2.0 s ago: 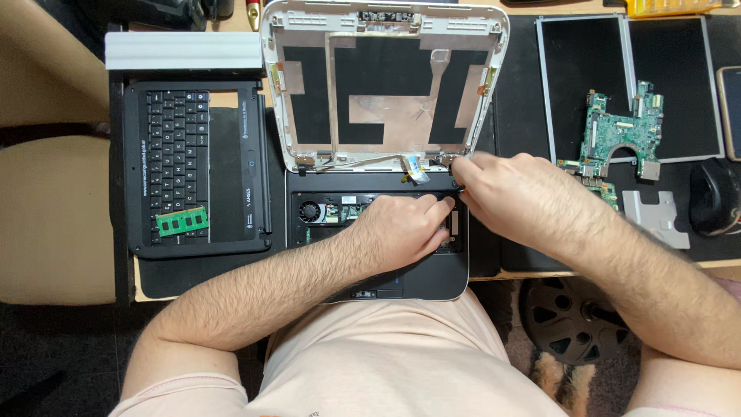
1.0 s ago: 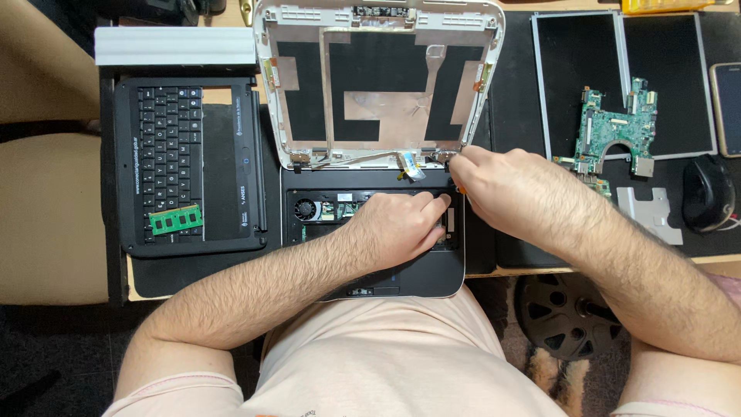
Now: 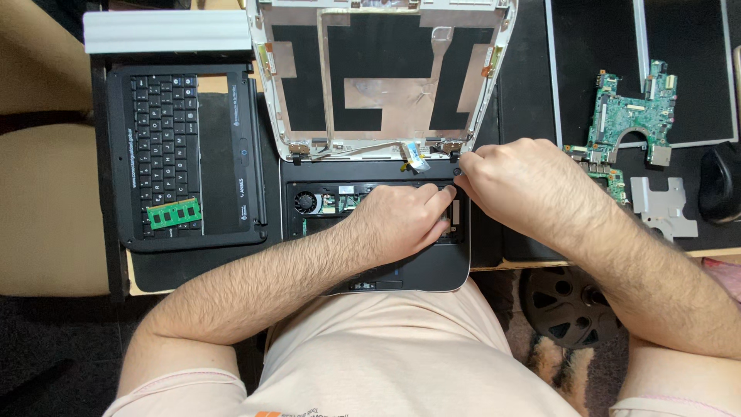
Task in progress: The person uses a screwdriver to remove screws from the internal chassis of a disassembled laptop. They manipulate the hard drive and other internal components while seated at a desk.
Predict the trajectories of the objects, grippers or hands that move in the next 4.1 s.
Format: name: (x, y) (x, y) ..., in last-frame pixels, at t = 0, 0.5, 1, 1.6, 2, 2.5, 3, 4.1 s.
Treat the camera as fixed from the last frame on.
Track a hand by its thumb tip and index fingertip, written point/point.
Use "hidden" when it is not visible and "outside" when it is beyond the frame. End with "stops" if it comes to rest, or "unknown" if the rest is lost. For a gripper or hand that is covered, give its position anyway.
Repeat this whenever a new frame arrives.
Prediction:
orange-red screwdriver: hidden hidden hidden (508, 180) (553, 207) (548, 192) (538, 195) (566, 197)
left hand: (444, 220)/(449, 191) (444, 221)/(444, 197) (444, 221)/(440, 200) (446, 219)/(447, 194) (411, 232)/(418, 213) (319, 171)/(249, 117) (320, 179)/(270, 124) (309, 205)/(306, 191)
right hand: (472, 175)/(477, 171) (470, 172)/(473, 175) (477, 174)/(474, 177) (510, 188)/(506, 181) (524, 196)/(540, 191) (525, 193)/(584, 171) (518, 194)/(565, 173) (550, 193)/(603, 180)

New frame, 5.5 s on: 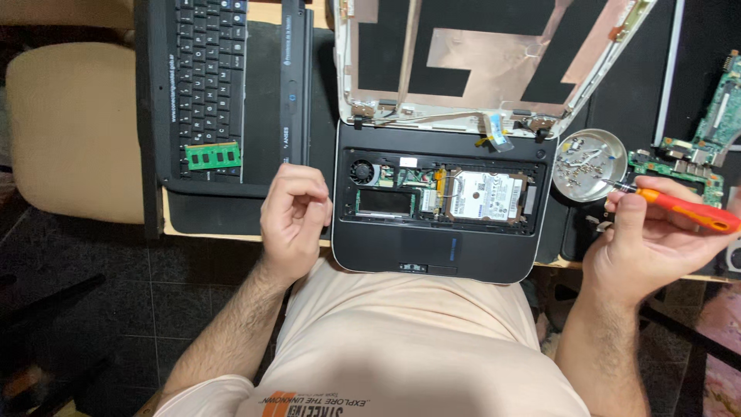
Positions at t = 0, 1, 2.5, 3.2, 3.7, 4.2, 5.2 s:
orange-red screwdriver: (676, 205) (698, 235) (625, 187) (617, 184) (652, 184) (645, 187) (513, 181)
left hand: (318, 193)/(323, 196) (332, 190)/(337, 199) (338, 190)/(345, 202) (341, 195)/(352, 210) (340, 195)/(354, 208) (369, 204)/(379, 206) (444, 193)/(442, 192)
right hand: (637, 186)/(729, 192) (669, 211)/(681, 218) (597, 176)/(663, 164) (591, 174)/(650, 158) (614, 175)/(693, 162) (609, 180)/(701, 158) (482, 189)/(546, 145)

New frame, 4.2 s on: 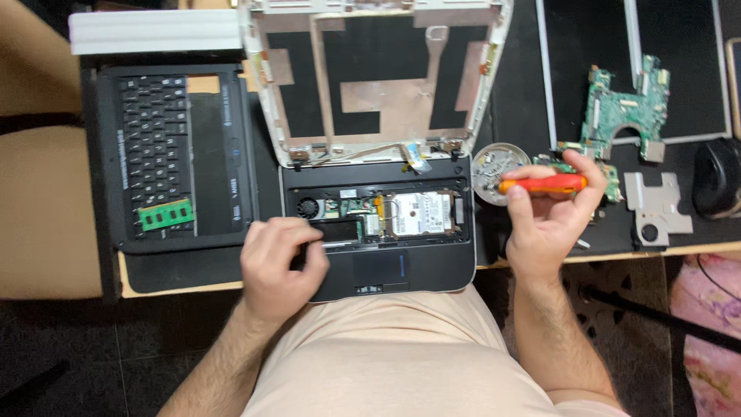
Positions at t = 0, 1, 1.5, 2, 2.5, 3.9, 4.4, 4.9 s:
orange-red screwdriver: (541, 184) (435, 196) (434, 199) (409, 185) (378, 183) (359, 190) stops
left hand: (316, 237)/(324, 237) (378, 216)/(376, 215) (379, 218)/(378, 216) (363, 228)/(348, 219) (375, 242)/(354, 207) (373, 237)/(356, 205) stops
right hand: (514, 184)/(574, 154) (411, 208)/(453, 163) (410, 210)/(450, 166) (399, 196)/(430, 155) (370, 192)/(378, 155) (354, 198)/(350, 174) (359, 199)/(352, 179) (358, 193)/(358, 177)

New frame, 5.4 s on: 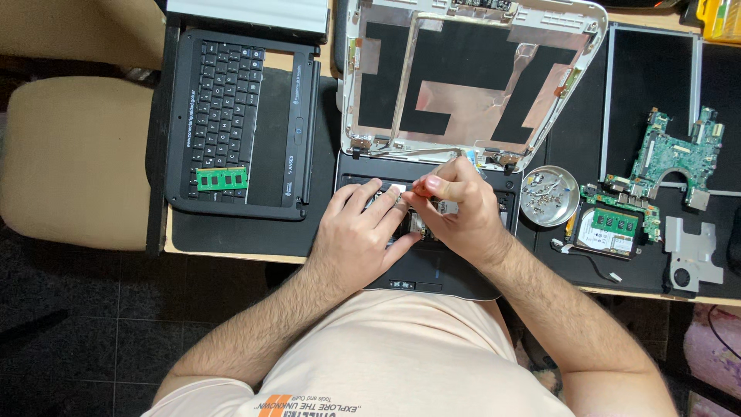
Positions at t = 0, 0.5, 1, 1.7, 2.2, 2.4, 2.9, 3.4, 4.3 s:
orange-red screwdriver: (423, 188) (420, 187) (421, 188) (420, 189) (509, 217) (563, 233) (572, 252) (575, 263) (566, 256)
left hand: (418, 234)/(405, 203) (418, 233)/(405, 202) (417, 234)/(404, 205) (417, 232)/(404, 205) (420, 235)/(410, 198) (417, 231)/(404, 206) (367, 171)/(336, 123) (339, 196)/(328, 123) (280, 216)/(321, 132)
right hand: (416, 190)/(429, 179) (410, 196)/(421, 182) (413, 191)/(429, 181) (410, 191)/(425, 183) (482, 226)/(531, 195) (553, 243)/(584, 207) (559, 249)/(557, 238) (565, 259)/(565, 247) (559, 251)/(555, 248)

